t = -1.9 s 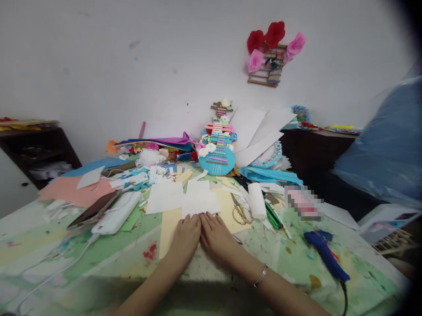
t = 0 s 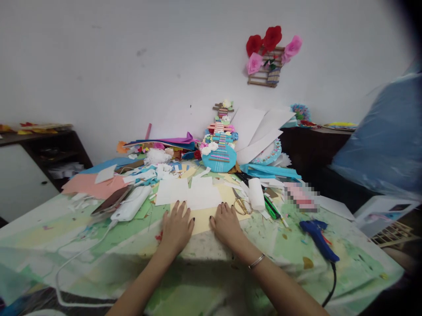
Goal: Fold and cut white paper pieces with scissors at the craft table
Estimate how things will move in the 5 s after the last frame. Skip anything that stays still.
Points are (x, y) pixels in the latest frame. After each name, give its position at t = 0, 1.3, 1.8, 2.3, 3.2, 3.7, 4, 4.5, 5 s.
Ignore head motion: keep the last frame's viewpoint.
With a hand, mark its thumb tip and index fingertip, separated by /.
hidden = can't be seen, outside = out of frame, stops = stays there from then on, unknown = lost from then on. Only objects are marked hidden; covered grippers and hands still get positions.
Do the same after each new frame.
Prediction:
white paper sheet: (202, 200) (202, 200) (202, 200) (211, 203) (219, 188) (224, 193) (223, 196) (215, 205) (215, 205)
gold-handled scissors: (239, 203) (239, 203) (239, 203) (237, 197) (233, 185) (233, 186) (238, 184) (229, 193) (230, 193)
left hand: (191, 218)/(191, 210) (190, 220)/(189, 210) (197, 208)/(189, 209) (220, 207)/(216, 204) (215, 181)/(217, 177) (221, 186)/(220, 179) (209, 174)/(210, 170) (211, 187)/(210, 188) (212, 191)/(210, 189)
right hand: (213, 216)/(219, 205) (217, 219)/(222, 203) (221, 215)/(223, 201) unknown

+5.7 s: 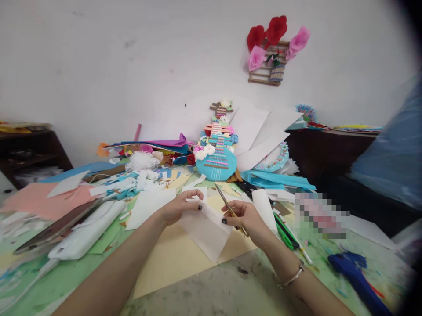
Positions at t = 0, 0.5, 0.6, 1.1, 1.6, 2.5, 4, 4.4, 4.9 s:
white paper sheet: (208, 228) (210, 230) (208, 227) (194, 208) (198, 210) (203, 221) (202, 217) stops
gold-handled scissors: (231, 211) (230, 210) (232, 209) (232, 224) (230, 224) (226, 229) stops
left hand: (203, 208)/(202, 202) (211, 213)/(211, 208) (207, 209)/(206, 205) (190, 195)/(188, 189) (194, 203)/(192, 194) (201, 216)/(203, 207) stops
right hand: (223, 221)/(222, 212) (222, 219)/(222, 211) (225, 213)/(225, 211) (240, 224)/(228, 236) (235, 218)/(224, 238) (232, 226)/(217, 245) (228, 226)/(219, 247) (228, 222)/(219, 238) (231, 221)/(216, 219)

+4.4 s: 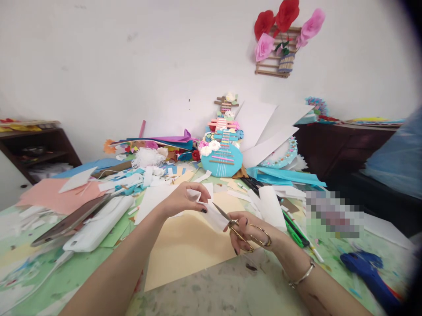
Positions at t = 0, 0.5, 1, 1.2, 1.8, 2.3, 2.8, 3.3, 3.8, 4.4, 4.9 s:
left hand: (208, 210)/(207, 201) (209, 210)/(210, 202) (209, 211)/(210, 204) (208, 209)/(208, 202) (207, 207)/(208, 198) (209, 208)/(210, 200) (209, 207)/(208, 200) (204, 201)/(205, 194) (206, 204)/(208, 196) (208, 197)/(207, 194) (208, 203)/(209, 194)
right hand: (237, 219)/(228, 235) (242, 218)/(224, 216) (241, 223)/(224, 219) (240, 224)/(226, 220) (237, 225)/(224, 220) (238, 224)/(224, 220) (239, 223)/(225, 218) (237, 221)/(226, 215) (236, 220)/(221, 214) (240, 214)/(222, 209) (236, 218)/(217, 212)

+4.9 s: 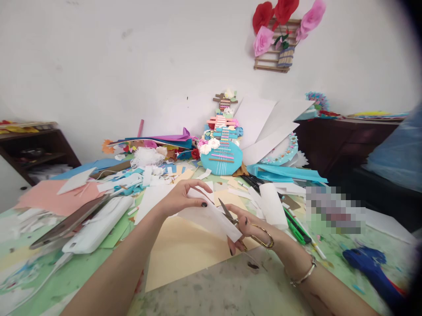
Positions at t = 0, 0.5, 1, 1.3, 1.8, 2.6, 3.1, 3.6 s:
white paper sheet: (209, 218) (211, 217) (211, 216) (208, 213) (209, 215) (208, 227) stops
left hand: (207, 202)/(209, 193) (209, 207)/(211, 196) (208, 206)/(209, 194) (205, 198)/(205, 189) (206, 204)/(207, 192) (215, 214)/(217, 202) (210, 203)/(209, 202) (211, 206)/(211, 205)

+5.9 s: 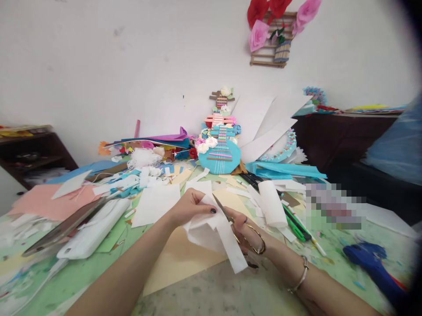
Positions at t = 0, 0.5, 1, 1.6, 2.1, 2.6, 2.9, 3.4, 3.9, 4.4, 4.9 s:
white paper sheet: (209, 231) (209, 232) (207, 234) (203, 233) (207, 228) (212, 235) (213, 231) (214, 221) (214, 229) stops
gold-handled scissors: (234, 225) (233, 225) (231, 222) (249, 206) (249, 209) (260, 208) (251, 209) (249, 201) (234, 216) stops
left hand: (216, 211)/(218, 210) (217, 215)/(218, 215) (218, 214)/(219, 214) (204, 211)/(203, 206) (207, 202)/(206, 200) (215, 207)/(213, 206) (212, 202)/(212, 200) (208, 197)/(207, 196) (209, 199)/(209, 201) stops
right hand: (237, 216)/(210, 216) (238, 215)/(209, 217) (230, 216)/(213, 212) (253, 211)/(245, 201) (256, 215)/(249, 201) (227, 213)/(222, 208) (257, 210)/(252, 206) (245, 205)/(242, 192) (230, 224)/(230, 224) (226, 228)/(228, 228) (224, 229)/(228, 229)

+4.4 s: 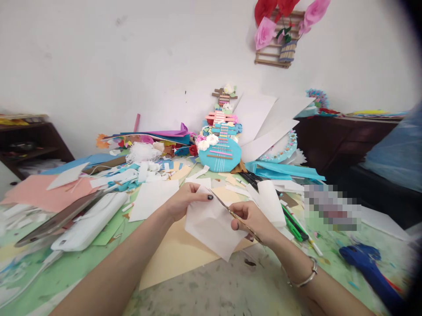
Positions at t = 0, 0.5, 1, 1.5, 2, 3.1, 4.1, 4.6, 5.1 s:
white paper sheet: (213, 226) (212, 226) (212, 226) (213, 227) (213, 227) (209, 230) (228, 201) (218, 194) (221, 194)
gold-handled scissors: (235, 217) (235, 216) (234, 216) (234, 215) (233, 215) (255, 197) stops
left hand: (213, 197)/(212, 200) (212, 197)/(211, 199) (211, 197)/(211, 199) (212, 198)/(212, 200) (213, 199)/(211, 201) (211, 195)/(210, 199) (219, 204)/(222, 194) (212, 188)/(214, 189) (211, 187)/(210, 191)
right hand: (226, 225)/(227, 225) (224, 226)/(227, 226) (225, 224)/(227, 226) (226, 222)/(225, 224) (226, 224)/(226, 226) (225, 215)/(219, 209) (241, 196)/(246, 189) (238, 198)/(236, 193) (240, 194)/(242, 193)

